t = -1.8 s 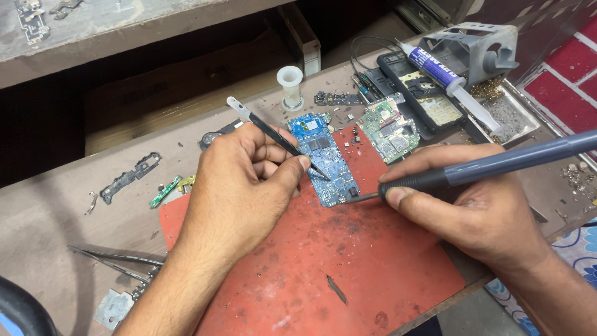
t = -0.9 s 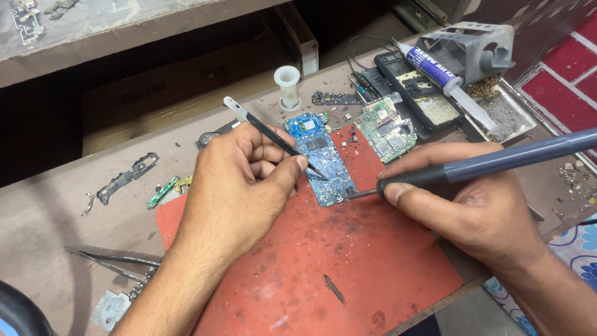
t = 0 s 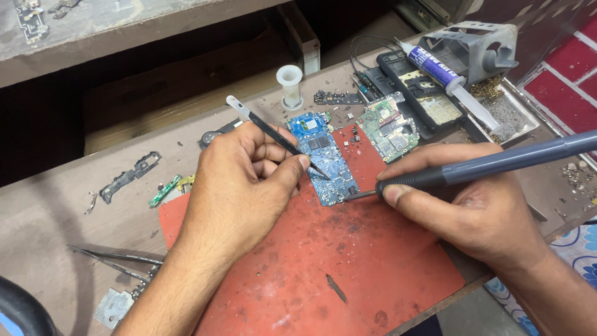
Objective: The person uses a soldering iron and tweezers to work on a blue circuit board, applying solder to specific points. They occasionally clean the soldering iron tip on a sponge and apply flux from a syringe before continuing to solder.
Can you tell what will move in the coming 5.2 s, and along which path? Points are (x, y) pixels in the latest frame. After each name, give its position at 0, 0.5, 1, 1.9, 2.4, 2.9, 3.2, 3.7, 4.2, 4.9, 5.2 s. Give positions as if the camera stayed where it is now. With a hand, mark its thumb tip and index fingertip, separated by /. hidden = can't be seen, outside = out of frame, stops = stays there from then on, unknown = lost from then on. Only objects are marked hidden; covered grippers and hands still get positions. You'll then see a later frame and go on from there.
right hand: (398, 197)/(391, 185) (394, 197)/(387, 185) (391, 195)/(383, 181) (395, 194)/(388, 180) (391, 193)/(384, 179) (391, 193)/(384, 181) (392, 192)/(385, 180) (399, 194)/(391, 182) (393, 191)/(387, 181) (393, 191)/(387, 178) (388, 190)/(381, 178)

